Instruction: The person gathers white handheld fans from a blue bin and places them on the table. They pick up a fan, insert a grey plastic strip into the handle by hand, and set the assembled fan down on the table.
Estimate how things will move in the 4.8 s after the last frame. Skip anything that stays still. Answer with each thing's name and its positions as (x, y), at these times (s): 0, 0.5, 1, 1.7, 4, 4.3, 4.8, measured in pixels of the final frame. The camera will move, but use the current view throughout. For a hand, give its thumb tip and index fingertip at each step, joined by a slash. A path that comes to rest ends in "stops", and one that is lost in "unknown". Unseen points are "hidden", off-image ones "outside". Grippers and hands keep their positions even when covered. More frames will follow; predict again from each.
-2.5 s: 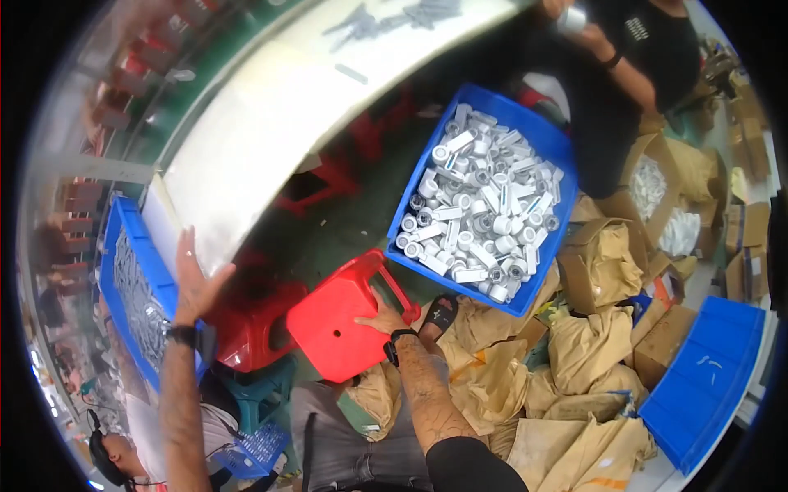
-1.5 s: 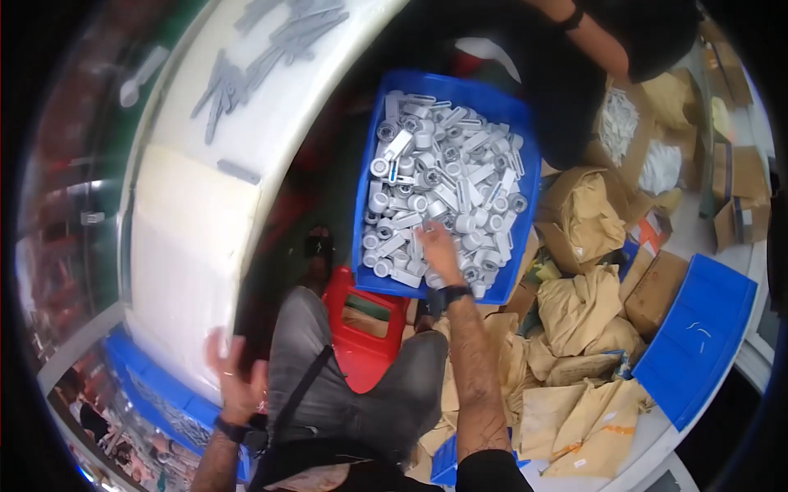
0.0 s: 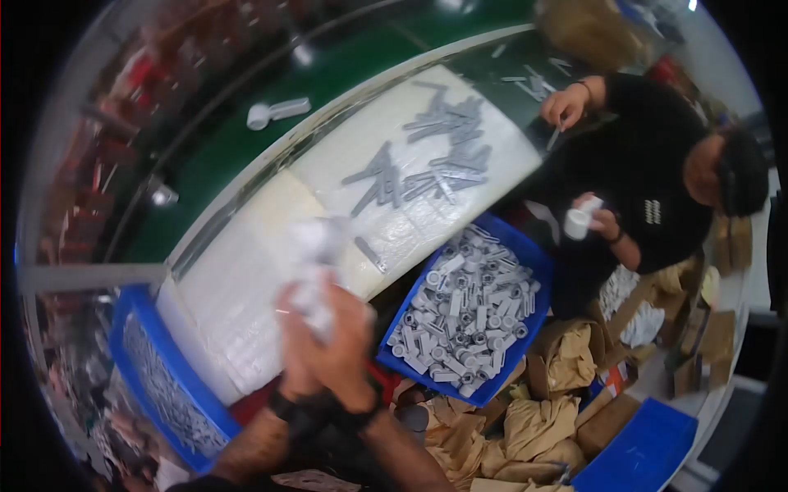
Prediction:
bunch of white handheld fans: (315, 271) (239, 248) hidden hidden hidden hidden hidden
bunch of white handheld fans: hidden hidden (473, 365) (492, 352) hidden hidden hidden
bunch of white handheld fans: hidden hidden hidden hidden (463, 353) (462, 351) (493, 360)
left hand: (305, 312)/(320, 286) (230, 292)/(242, 282) (481, 358)/(472, 339) (491, 354)/(478, 341) (481, 330)/(460, 327) (478, 336)/(460, 330) (503, 354)/(495, 338)
right hand: (307, 321)/(339, 282) (251, 294)/(255, 259) (486, 374)/(483, 380) (484, 354)/(489, 356) (487, 353)/(490, 358) (480, 342)/(482, 347) (508, 360)/(511, 356)

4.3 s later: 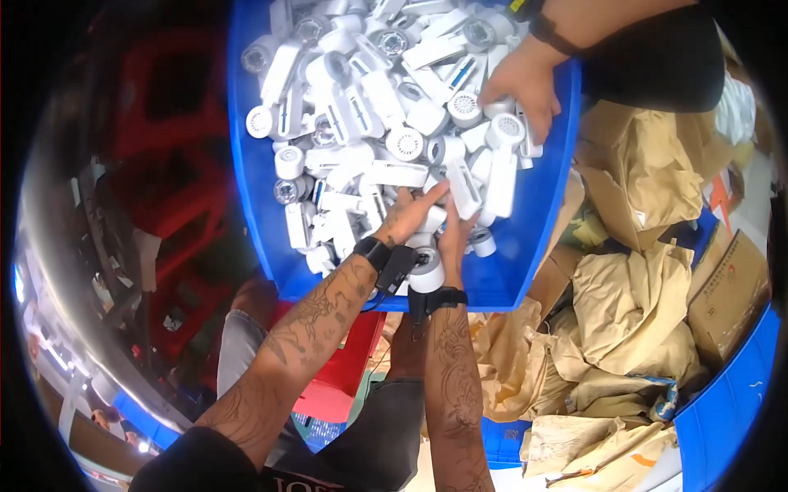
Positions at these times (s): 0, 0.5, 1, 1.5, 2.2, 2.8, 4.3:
bunch of white handheld fans: (443, 215) (476, 240) (219, 448) (34, 262) (43, 266) (43, 266) hidden
left hand: (441, 184)/(418, 182) (473, 234)/(451, 188) unknown
right hand: (454, 194)/(475, 194) (488, 253)/(508, 225) outside/(197, 465) unknown

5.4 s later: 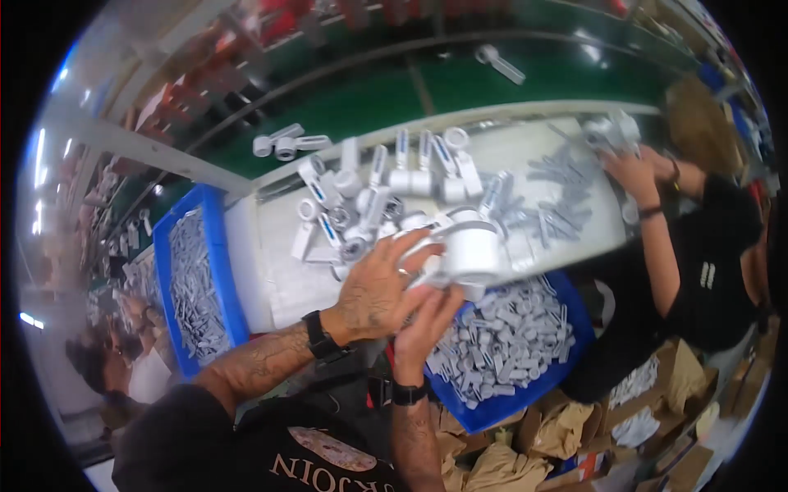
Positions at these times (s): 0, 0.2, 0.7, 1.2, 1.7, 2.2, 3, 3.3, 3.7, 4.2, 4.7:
bunch of white handheld fans: (456, 252) (373, 220) (370, 212) (364, 211) (375, 224) (375, 224) hidden hidden hidden hidden hidden
white handheld fan: hidden hidden (299, 152) (305, 153) (261, 206) hidden hidden hidden hidden hidden hidden
bunch of white handheld fans: hidden hidden hidden hidden hidden hidden (459, 354) (466, 355) (475, 350) (488, 365) (473, 365)
left hand: (428, 296)/(437, 252) (360, 248)/(359, 212) (342, 202)/(335, 173) (296, 173)/(296, 144) (287, 223)/(276, 203) (461, 356)/(457, 341) (457, 342)/(435, 336) (466, 341)/(449, 343) (478, 343)/(472, 344) (500, 368)/(497, 363) (462, 397)/(473, 368)
right hand: (439, 295)/(447, 280) (367, 251)/(381, 233) (377, 227)/(405, 208) (372, 225)/(405, 205) (385, 244)/(423, 226) (456, 383)/(469, 380) (487, 348)/(503, 351) (480, 356)/(491, 358) (478, 357)/(483, 355) (485, 380)/(487, 376) (461, 393)/(469, 382)

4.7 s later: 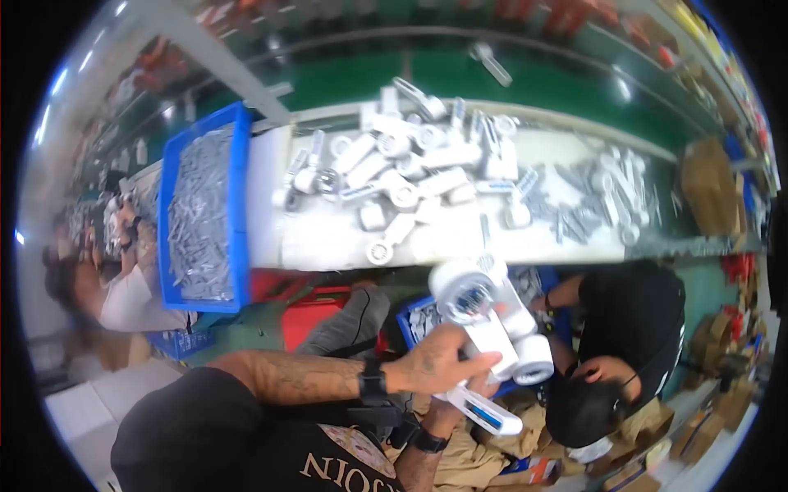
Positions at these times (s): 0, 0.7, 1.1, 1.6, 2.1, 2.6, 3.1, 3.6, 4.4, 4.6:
bunch of white handheld fans: (490, 332) (330, 191) (332, 172) (326, 173) (326, 173) hidden hidden hidden hidden hidden
white handheld fan: hidden hidden hidden (315, 211) (212, 249) (202, 276) (173, 257) (166, 253) (172, 256) (173, 254)
left hand: (489, 356)/(499, 331) (298, 186)/(305, 179) (298, 167)/(301, 177) (311, 251)/(300, 230) (214, 250)/(223, 246) (197, 280)/(205, 269) (171, 265)/(181, 241) (168, 254)/(170, 243) (179, 262)/(176, 248) (181, 261)/(177, 249)
right hand: (475, 359)/(479, 350) (327, 199)/(353, 178) (333, 178)/(361, 156) (322, 224)/(315, 189) (210, 237)/(209, 222) (217, 179)/(220, 177) (187, 245)/(189, 241) (180, 252)/(182, 235) (193, 255)/(174, 247) (195, 254)/(174, 246)

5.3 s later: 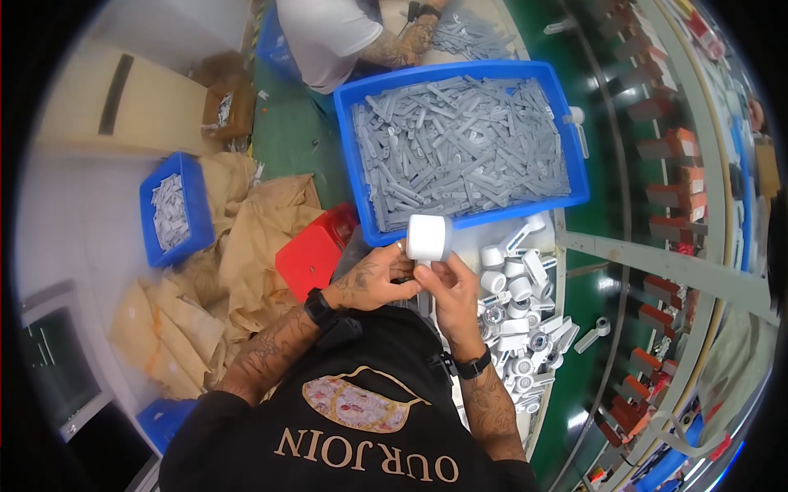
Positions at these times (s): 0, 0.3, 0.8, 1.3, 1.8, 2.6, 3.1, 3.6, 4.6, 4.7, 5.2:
white handheld fan: (426, 252) (354, 201) (379, 167) (432, 210) (452, 228) (480, 267) (574, 292) (598, 296) (589, 229) stops
grey plastic strip: hidden hidden (478, 160) (449, 258) (467, 264) (479, 303) hidden hidden hidden hidden hidden
white handheld fan: (526, 231) (526, 231) (526, 231) (526, 231) (526, 231) (526, 231) (526, 231) (528, 236) (364, 121) (385, 132) (407, 170)
grey plastic strip: hidden hidden hidden hidden hidden hidden hidden hidden hidden (484, 193) (437, 207)
left hand: (418, 290)/(428, 248) (362, 211)/(361, 197) (360, 170)/(380, 164) (427, 236)/(438, 198) (449, 257)/(458, 224) (475, 296)/(490, 269) (492, 275)/(489, 257) (508, 255)/(496, 246) (341, 124)/(367, 134) (370, 141)/(387, 140) (411, 186)/(435, 175)
right hand: (421, 269)/(422, 244) (446, 174)/(446, 165) (470, 171)/(476, 164) (448, 271)/(455, 253) (465, 274)/(473, 256) (480, 286)/(483, 262) (582, 286)/(577, 285) (593, 297)/(593, 298) (470, 199)/(473, 196) (475, 199)/(478, 193) (438, 232)/(453, 214)

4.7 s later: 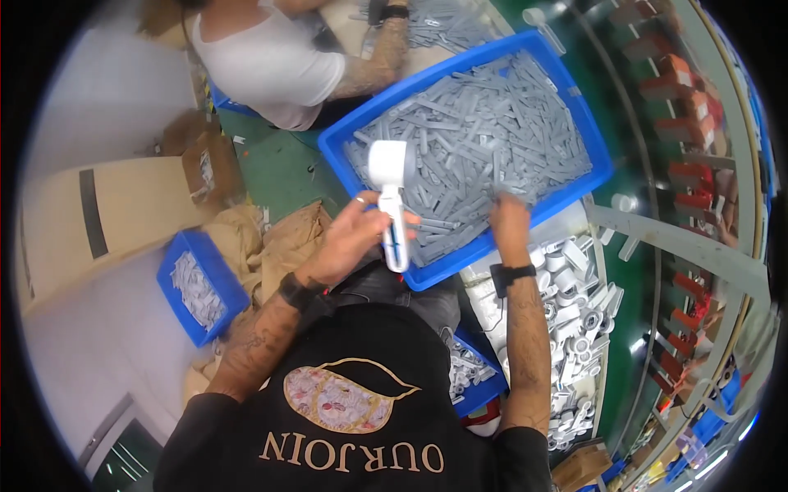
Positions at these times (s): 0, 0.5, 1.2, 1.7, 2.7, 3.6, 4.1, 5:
white handheld fan: (392, 197) (435, 247) (494, 292) (477, 307) (384, 221) (510, 263) (545, 298) (615, 240)
grey plastic strip: (502, 192) (475, 268) (501, 305) (481, 327) hidden hidden hidden hidden
grey plastic strip: hidden hidden hidden hidden (478, 166) (512, 286) (523, 326) hidden
left hand: (379, 212)/(394, 195) (443, 256)/(460, 226) (489, 305)/(501, 268) (473, 318)/(483, 292) (376, 228)/(394, 207) (498, 283)/(501, 249) (523, 321)/(531, 288) (356, 235)/(344, 225)
right hand: (495, 202)/(497, 194) (483, 293)/(493, 270) (501, 321)/(513, 299) (481, 313)/(491, 276) (477, 179)/(481, 171) (511, 297)/(519, 283) (527, 305)/(528, 277) (621, 228)/(637, 237)

